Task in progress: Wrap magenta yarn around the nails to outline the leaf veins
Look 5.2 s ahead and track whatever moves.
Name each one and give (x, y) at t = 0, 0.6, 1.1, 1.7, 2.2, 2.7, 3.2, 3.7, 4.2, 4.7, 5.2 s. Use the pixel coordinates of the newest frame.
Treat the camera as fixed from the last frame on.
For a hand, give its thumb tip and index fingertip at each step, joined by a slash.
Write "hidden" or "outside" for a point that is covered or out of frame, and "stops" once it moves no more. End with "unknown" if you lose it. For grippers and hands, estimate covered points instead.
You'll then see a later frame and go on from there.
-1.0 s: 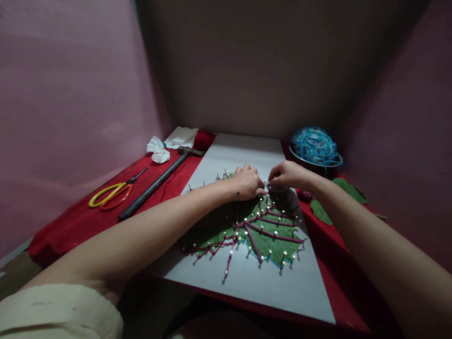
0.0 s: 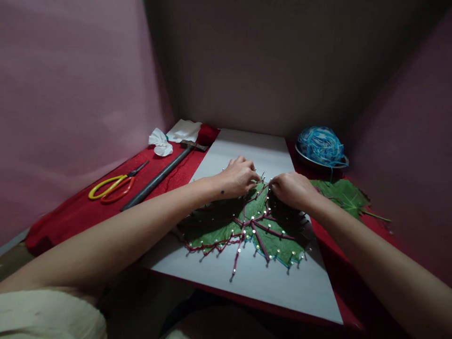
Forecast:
magenta yarn: (267, 186) (265, 185) (260, 187) (256, 181) (262, 187) (255, 191) (259, 192) (255, 198) (255, 190) (255, 198) (255, 199)
left hand: (256, 184)/(260, 183) (247, 191)/(249, 190) (240, 191)/(244, 189) (235, 190)/(239, 188) stops
right hand: (276, 186)/(270, 187) (276, 184)/(272, 184) (270, 187)/(269, 189) (265, 181)/(267, 185) (273, 185)/(268, 187) unknown

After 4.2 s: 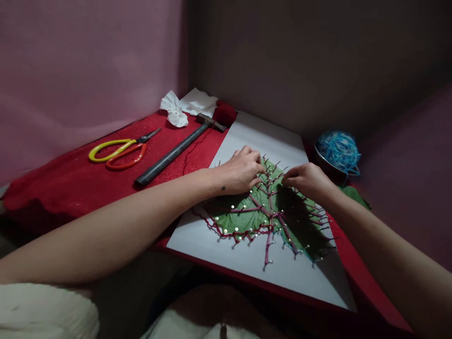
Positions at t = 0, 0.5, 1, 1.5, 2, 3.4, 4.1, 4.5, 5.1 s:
magenta yarn: (281, 183) (282, 190) (281, 191) (274, 196) (268, 190) (271, 189) (268, 187) (270, 196) (270, 197)
left hand: (260, 179)/(263, 178) (260, 180)/(263, 178) (261, 180)/(263, 178) (260, 181)/(262, 180) (260, 182)/(262, 180) (259, 178)/(265, 182) (262, 184)/(270, 185) (262, 196)/(269, 204) (263, 184)/(258, 189)
right hand: (285, 181)/(281, 184) (290, 194)/(285, 196) (289, 196)/(289, 203) (281, 197)/(275, 201) (275, 193)/(271, 199) (279, 191)/(273, 196) (274, 191)/(272, 197) (280, 200)/(280, 210) (285, 200)/(279, 205)

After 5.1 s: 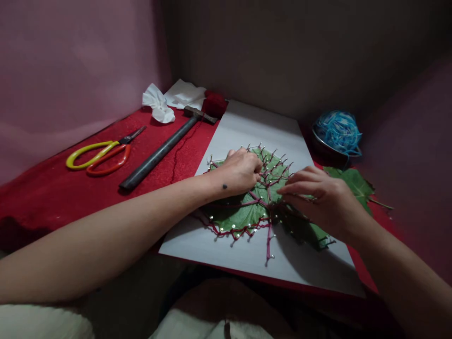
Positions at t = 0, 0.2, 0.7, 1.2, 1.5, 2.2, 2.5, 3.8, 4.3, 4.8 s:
magenta yarn: (268, 188) (268, 194) (266, 189) (268, 184) (267, 182) (263, 179) (262, 182) (263, 179) (256, 172) (266, 170)
left hand: (260, 175)/(255, 181) (258, 175)/(254, 181) (257, 176)/(254, 181) (255, 175)/(252, 181) (255, 174)/(251, 180) (252, 174)/(250, 180) (259, 178)/(258, 184) (250, 174)/(248, 178) (249, 172)/(248, 175) (253, 172)/(255, 174)
right hand: (283, 190)/(278, 196) (276, 203)/(273, 208) (277, 205)/(274, 212) (282, 188)/(271, 193) (277, 183)/(273, 187) (275, 185)/(268, 188) (271, 188)/(262, 189) (280, 178)/(265, 183) (263, 172)/(258, 175) (283, 168)/(273, 170)

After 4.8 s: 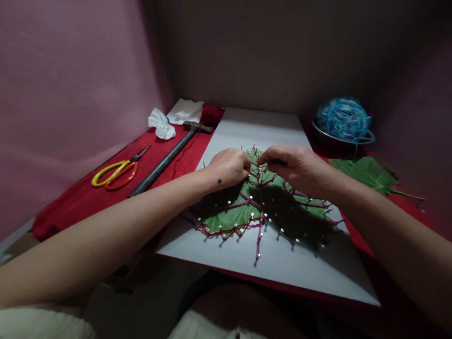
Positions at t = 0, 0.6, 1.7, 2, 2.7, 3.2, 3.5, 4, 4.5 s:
magenta yarn: (256, 170) (261, 185) (257, 167) (257, 168) (261, 164) (267, 160) (265, 162) (263, 174) (262, 175)
left hand: (245, 173)/(249, 175) (244, 173)/(250, 175) (229, 164)/(227, 172) (221, 157)/(227, 164) (256, 190)/(261, 173) (256, 190)/(256, 172) (253, 181)/(251, 176) (249, 182)/(248, 180) (247, 174)/(249, 181)
right hand: (269, 167)/(260, 169) (279, 195)/(281, 205) (265, 163)/(263, 166) (267, 169)/(261, 173) (268, 161)/(262, 163) (276, 153)/(272, 158) (275, 156)/(271, 160) (273, 172)/(270, 176) (273, 175)/(269, 179)

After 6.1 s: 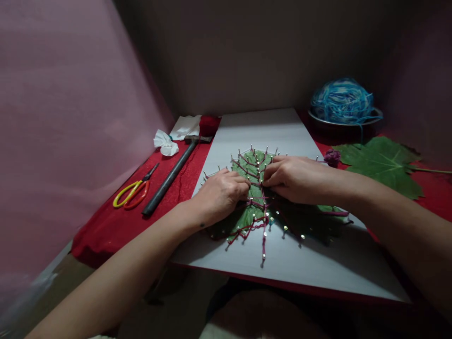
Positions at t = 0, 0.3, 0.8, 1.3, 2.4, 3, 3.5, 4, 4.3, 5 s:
magenta yarn: (258, 186) (258, 186) (257, 186) (253, 183) (240, 167) (240, 178) (247, 179) (239, 171) (242, 172) (245, 179)
left hand: (248, 194)/(245, 201) (248, 194)/(247, 200) (243, 194)/(250, 193) (241, 186)/(244, 187) unknown
right hand: (274, 185)/(268, 196) (274, 187)/(271, 198) (272, 186)/(271, 195) (260, 180)/(259, 189) (253, 169)/(250, 174) (264, 183)/(259, 190) (261, 183)/(262, 191) (254, 167)/(251, 173) (264, 177)/(261, 184) (276, 193)/(276, 205)

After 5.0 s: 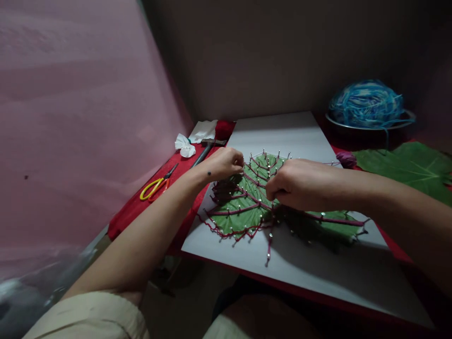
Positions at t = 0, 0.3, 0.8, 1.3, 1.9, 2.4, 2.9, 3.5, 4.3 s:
magenta yarn: (254, 181) (258, 186) (258, 186) (267, 187) (269, 187) (267, 184) (259, 180) (254, 178) (251, 178)
left hand: (239, 171)/(241, 171) (239, 170)/(240, 173) (238, 172)/(239, 174) (254, 181)/(254, 186) (257, 181)/(258, 184) (257, 180)/(259, 184) (247, 168)/(253, 170) (241, 165)/(248, 166) (232, 158)/(237, 155)
right hand: (283, 195)/(283, 207) (287, 196)/(288, 207) (289, 193)/(287, 205) (293, 195)/(290, 206) (298, 193)/(292, 204) (285, 186)/(273, 184) (289, 189)/(279, 197) stops

